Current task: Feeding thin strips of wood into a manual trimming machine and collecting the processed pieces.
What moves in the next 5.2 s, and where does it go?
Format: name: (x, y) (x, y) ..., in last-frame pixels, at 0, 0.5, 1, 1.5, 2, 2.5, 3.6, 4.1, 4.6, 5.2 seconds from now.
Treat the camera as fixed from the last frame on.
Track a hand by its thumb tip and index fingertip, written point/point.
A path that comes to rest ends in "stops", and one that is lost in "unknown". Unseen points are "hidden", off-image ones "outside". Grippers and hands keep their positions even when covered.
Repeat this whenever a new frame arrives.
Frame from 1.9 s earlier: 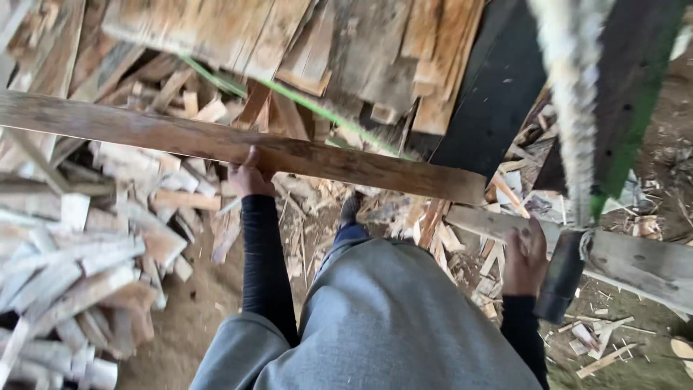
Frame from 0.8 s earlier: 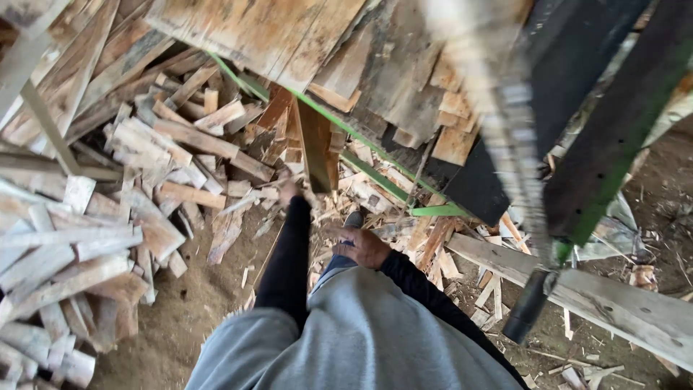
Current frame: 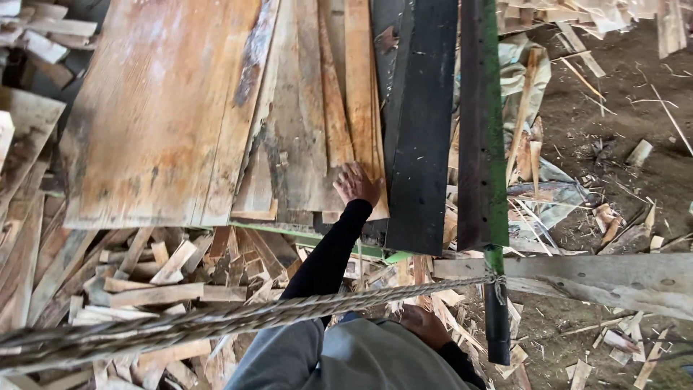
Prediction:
pair of light orange wood strips: (362, 81) (359, 82) (355, 89) (361, 120) (369, 124) (396, 142) (400, 162) (412, 152) (395, 161) (406, 165)
mottled reddish wood strip: hidden hidden hidden hidden hidden (364, 134) (357, 117) (337, 125) (342, 149) (360, 150)
pale grey-brown wood strip: (310, 76) (310, 76) (306, 86) (308, 109) (313, 133) stops
orange wood strip: (334, 92) (334, 92) (324, 86) (328, 121) (332, 143) stops
left hand: (381, 178)/(355, 160) (366, 175)/(346, 151) (350, 169)/(341, 157) (343, 235)/(337, 219) (377, 211)/(389, 212) (380, 249)/(385, 241) (370, 203)/(345, 181) (322, 201)/(323, 192) (316, 245)/(339, 241) (345, 241)/(342, 231)
right hand: (402, 322)/(403, 305) (405, 320)/(407, 306) (401, 313)/(400, 298) (364, 232)/(369, 220) (395, 287)/(391, 261) (420, 286)/(428, 296) (425, 289)/(420, 267) (455, 267)/(447, 254) (440, 268)/(434, 259) (424, 275)/(429, 255)

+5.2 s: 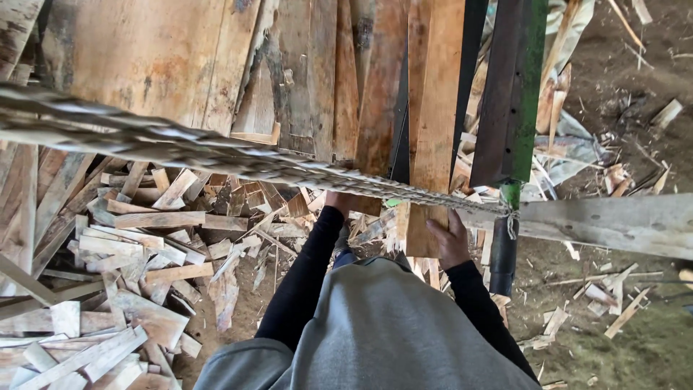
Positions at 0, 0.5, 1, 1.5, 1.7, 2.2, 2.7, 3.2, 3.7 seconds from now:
green cutter blade lever with black handle: (512, 92) (512, 92) (512, 92) (512, 92) (522, 103) (524, 101) (501, 109) (511, 112) (492, 118)
pair of light orange wood strips: (436, 92) (447, 90) (437, 69) stops
mottled reddish wood strip: (380, 87) (384, 85) (379, 73) (450, 75) (451, 77) (470, 64) (465, 75) (459, 86) (449, 87)
left hand: (353, 183)/(350, 173) (354, 179)/(355, 171) (336, 204)/(348, 187) (426, 173)/(428, 173) (431, 177)/(419, 158) (444, 162)/(435, 123) (435, 175)/(434, 126) (445, 159)/(435, 122) (424, 159)/(423, 128)
right hand: (430, 222)/(438, 204) (434, 224)/(435, 211) (399, 220)/(395, 208) (421, 238)/(419, 232) (527, 246)/(493, 233) (486, 249)/(509, 227) (463, 250)/(485, 234) (479, 253)/(502, 235) (456, 249)/(481, 234)

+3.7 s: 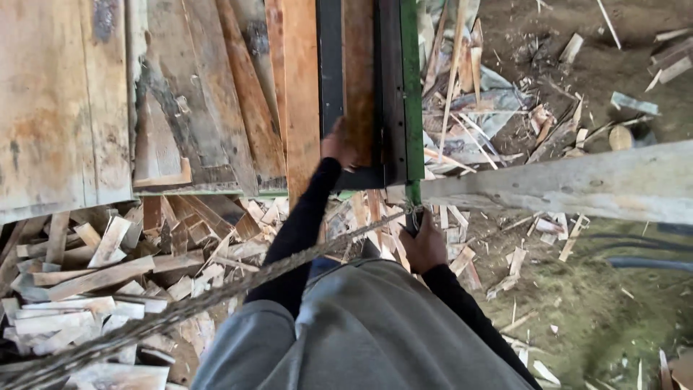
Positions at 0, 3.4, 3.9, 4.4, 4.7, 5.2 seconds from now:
green cutter blade lever with black handle: (401, 92) (396, 56) stops
pair of light orange wood strips: (299, 81) (236, 291) (278, 312) (126, 331) hidden hidden
mottled reddish wood strip: (358, 65) (248, 258) (284, 278) (169, 263) hidden hidden
left hand: (353, 146)/(343, 114) (361, 310)/(359, 285) (328, 301)/(329, 288) (176, 305)/(166, 311) (189, 331)/(173, 338) (267, 175)/(256, 178)
right hand: (402, 231)/(422, 209) (484, 320)/(482, 304) (469, 301)/(463, 279) (272, 331)/(258, 299) (330, 304)/(319, 289) (343, 263)/(341, 244)

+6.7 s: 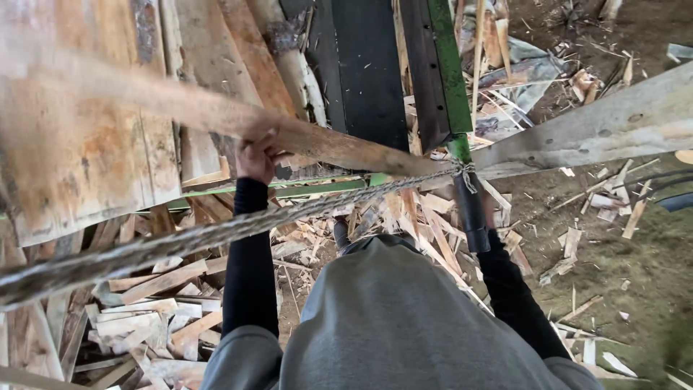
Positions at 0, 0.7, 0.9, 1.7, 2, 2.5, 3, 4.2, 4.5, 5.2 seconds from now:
green cutter blade lever with black handle: (439, 65) (475, 48) (444, 78) (434, 55) (431, 50) (427, 59) (430, 73) (444, 83) (428, 70) (386, 40)
pale grey-brown wood strip: (249, 121) (258, 137) (256, 136) (295, 114) (289, 134) (222, 200) (202, 186) (215, 132) (223, 198) (286, 241)
left hand: (271, 129)/(269, 121) (317, 132)/(310, 131) (316, 128)/(311, 129) (275, 201)/(278, 199) (296, 222)/(302, 222) (187, 279)/(187, 251) (109, 254)/(110, 251) (151, 143)/(155, 145) (168, 195)/(170, 195) (248, 231)/(252, 231)
right hand: (453, 190)/(454, 174) (499, 218)/(516, 185) (458, 220)/(477, 197) (449, 216)/(468, 202) (446, 221)/(452, 209) (447, 220)/(456, 203) (454, 221)/(472, 195) (457, 216)/(472, 211) (488, 189)/(481, 177) (416, 262)/(420, 260)

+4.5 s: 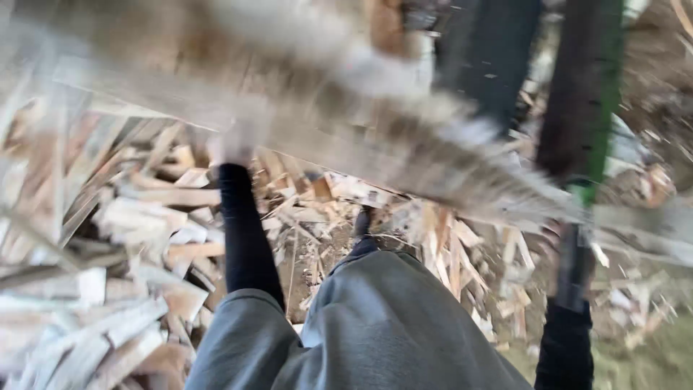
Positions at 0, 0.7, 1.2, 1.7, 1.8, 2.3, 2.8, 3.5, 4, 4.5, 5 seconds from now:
green cutter blade lever with black handle: (585, 92) (561, 44) stops
pale grey-brown wood strip: (271, 141) (316, 205) hidden hidden hidden hidden hidden hidden hidden hidden hidden
orange wood strip: (384, 27) (384, 27) (384, 27) outside (384, 38) (373, 66) (312, 68) (323, 152) (265, 159) (227, 188) (306, 230)
left hand: (228, 117)/(229, 118) (282, 182)/(284, 183) (359, 122)/(348, 123) (378, 178)/(384, 178) (386, 211)/(391, 211) (369, 136)/(376, 141) (291, 129)/(293, 124) (301, 224)/(306, 216) (220, 178)/(219, 172) (219, 200)/(220, 195) (282, 221)/(272, 212)
right hand: (555, 235)/(547, 220) (432, 275)/(436, 274) (372, 228)/(374, 215) (421, 224)/(413, 216) (420, 206)/(406, 200) (394, 222)/(398, 193) (368, 201)/(378, 173) (344, 159)/(336, 158) (395, 176)/(398, 170) (440, 261)/(440, 253) (488, 291)/(496, 288)

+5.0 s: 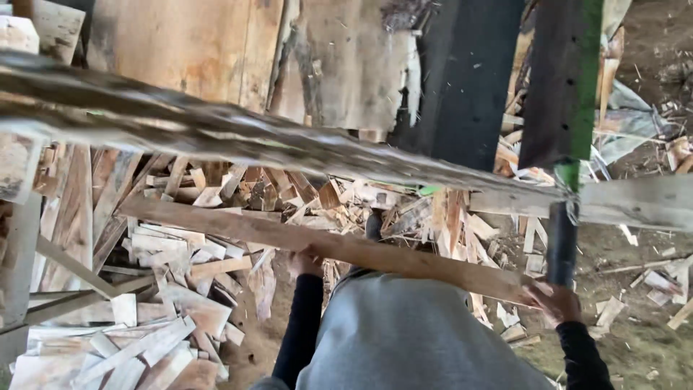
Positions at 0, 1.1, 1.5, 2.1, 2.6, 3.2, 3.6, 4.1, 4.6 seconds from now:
green cutter blade lever with black handle: (563, 76) (563, 76) (563, 76) (563, 76) (563, 76) (563, 76) (563, 76) (563, 76) (557, 16)
wide wood veneer sheet: (184, 49) (184, 49) (173, 4) (217, 12) (248, 48) (361, 54) (368, 68) (367, 48) (352, 68)
left hand: (306, 240)/(295, 233) (253, 176)/(250, 172) (210, 128)/(220, 132) (273, 150)/(288, 144) (236, 219)/(253, 215) (288, 234)/(304, 224) (360, 238)/(370, 237) (363, 224)/(375, 222) (355, 240)/(360, 225)
right hand: (525, 282)/(533, 277) (434, 251)/(437, 243) (380, 222)/(382, 212) (338, 128)/(326, 129) (368, 151)/(372, 141) (451, 215)/(449, 205) (467, 215)/(465, 206) (473, 196)/(470, 200) (569, 205)/(538, 197)

